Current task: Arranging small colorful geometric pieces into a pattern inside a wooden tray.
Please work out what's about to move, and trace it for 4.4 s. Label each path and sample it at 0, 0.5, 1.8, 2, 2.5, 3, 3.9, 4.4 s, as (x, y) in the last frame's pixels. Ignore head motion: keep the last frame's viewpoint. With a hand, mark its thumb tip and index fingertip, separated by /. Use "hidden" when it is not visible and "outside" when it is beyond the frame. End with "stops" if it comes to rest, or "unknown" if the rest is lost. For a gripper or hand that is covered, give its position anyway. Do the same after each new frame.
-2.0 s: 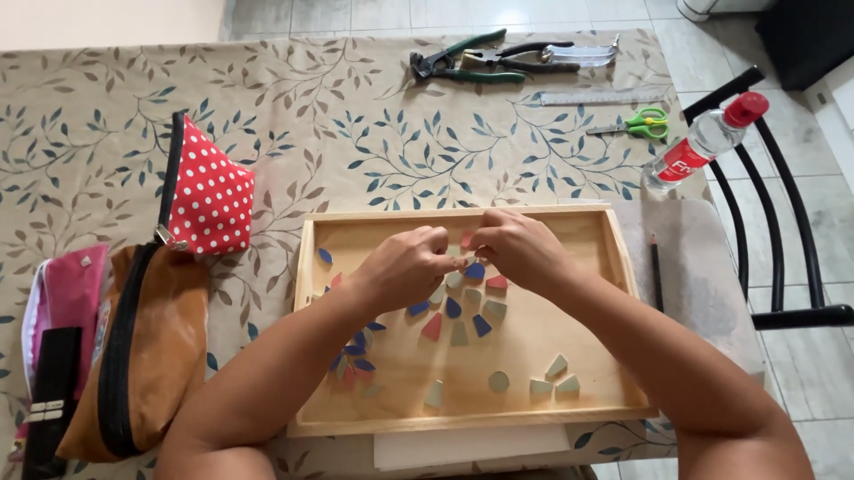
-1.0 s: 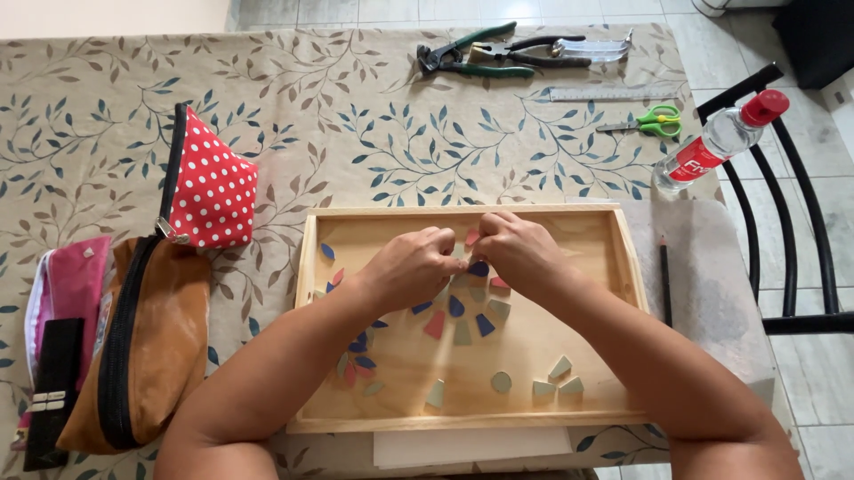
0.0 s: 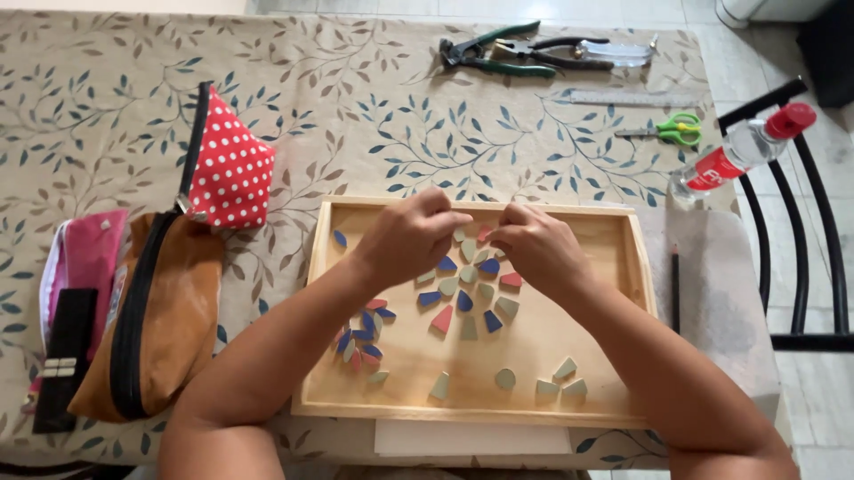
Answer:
red petal tile: (349, 264) (349, 264) (465, 258) (464, 258) stops
left hand: (453, 224)/(461, 227) (369, 217)/(363, 226) (466, 250)/(467, 253) (464, 248)/(467, 257) (459, 243)/(461, 246) stops

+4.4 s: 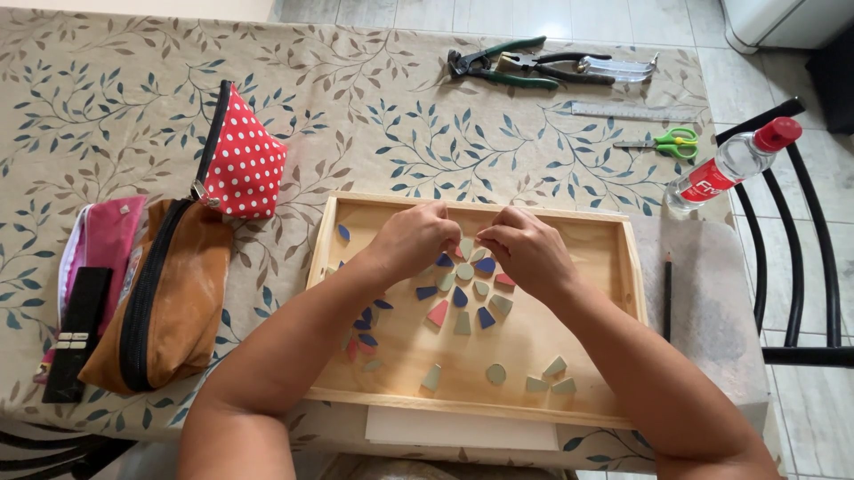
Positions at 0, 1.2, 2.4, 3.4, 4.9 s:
blue petal tile: (343, 232) hidden (478, 273) (474, 291) hidden
left hand: (453, 241)/(452, 247) (358, 227)/(361, 225) (474, 279)/(476, 270) (467, 287)/(466, 285) (501, 278)/(490, 277)
right hand: (484, 242)/(487, 241) (506, 215)/(505, 205) (515, 210)/(507, 211) stops

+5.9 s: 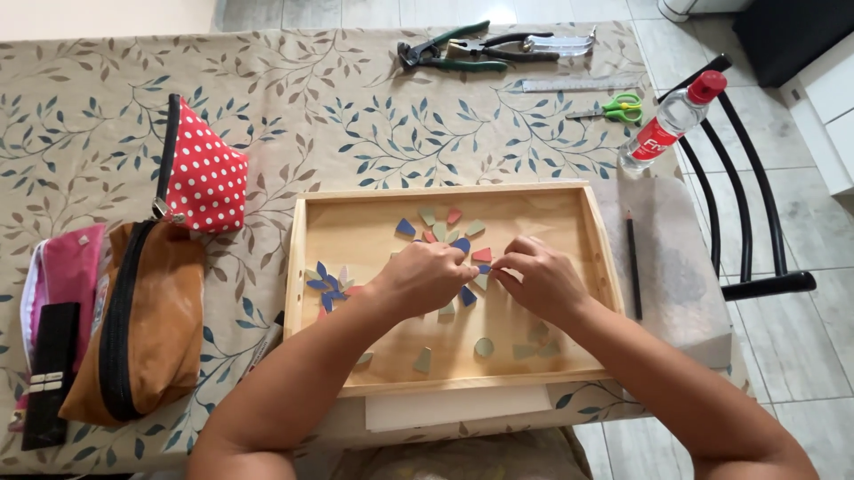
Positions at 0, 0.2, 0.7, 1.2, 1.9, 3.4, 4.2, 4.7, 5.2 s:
blue petal tile: hidden hidden hidden hidden hidden (457, 244) (474, 215) (464, 217) (463, 220)
left hand: (458, 273)/(463, 279) (458, 271)/(465, 278) (456, 272)/(462, 277) (456, 269)/(464, 274) (337, 262)/(338, 259) (447, 250)/(448, 244) (414, 222)/(412, 218) (420, 229)/(417, 224) (419, 229)/(417, 224)
right hand: (495, 274)/(499, 268) (493, 270)/(499, 267) (493, 272)/(499, 270) (496, 272)/(500, 270) (518, 248)/(518, 243) (456, 258)/(462, 240) (487, 211)/(484, 207) (474, 208)/(471, 209) (477, 209)/(475, 206)

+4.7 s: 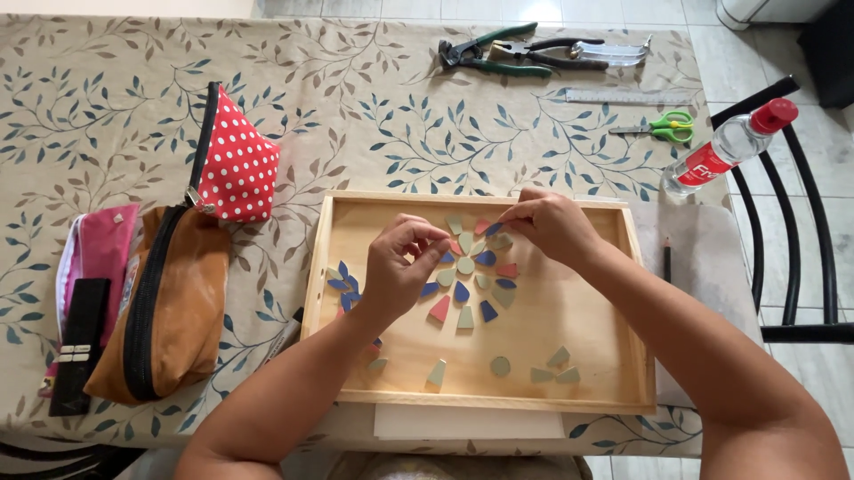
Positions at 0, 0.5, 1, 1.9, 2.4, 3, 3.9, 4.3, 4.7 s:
blue petal tile: hidden hidden hidden (351, 277) (386, 251) (425, 248) stops
left hand: (450, 243)/(448, 237) (449, 242)/(447, 238) (434, 230)/(430, 226) (342, 264)/(338, 269) (377, 250)/(376, 253) (417, 249)/(417, 244) (416, 252)/(413, 246) (370, 238)/(371, 231) (372, 292)/(370, 291)
right hand: (506, 221)/(502, 221) (509, 223)/(507, 218) (502, 226)/(500, 220) (504, 176)/(502, 177) (513, 170)/(510, 172) stops

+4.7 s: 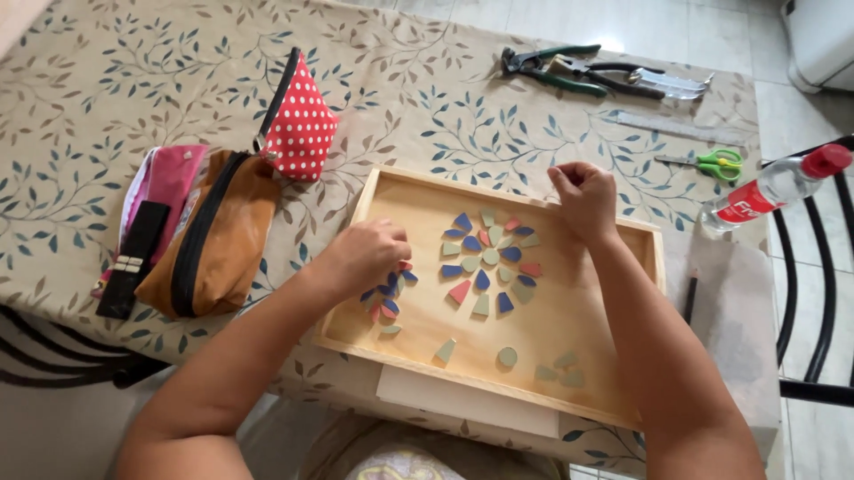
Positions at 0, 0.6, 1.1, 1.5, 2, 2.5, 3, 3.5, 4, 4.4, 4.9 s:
red petal tile: (404, 265) (413, 254) (455, 312) (457, 318) (459, 316) (470, 308) stops
left hand: (399, 265)/(397, 263) (408, 257)/(402, 253) (440, 316)/(437, 320) (447, 330)/(441, 323) (456, 333)/(443, 328) (463, 324)/(454, 320) (465, 318)/(458, 313) (470, 307)/(463, 314) (469, 302)/(464, 310) (467, 295)/(464, 311) (391, 251)/(383, 251)

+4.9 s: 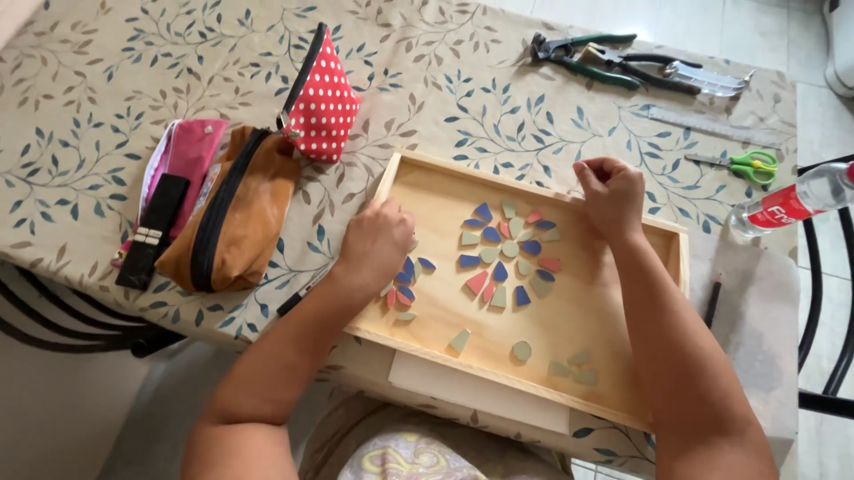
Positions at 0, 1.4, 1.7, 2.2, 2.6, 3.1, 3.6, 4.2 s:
left hand: (407, 234)/(400, 233) (486, 305)/(485, 278) (505, 311)/(506, 285) (509, 309)/(506, 284) (513, 307)/(508, 284) (527, 311)/(514, 280) (525, 308)/(518, 284) (540, 306)/(529, 278)

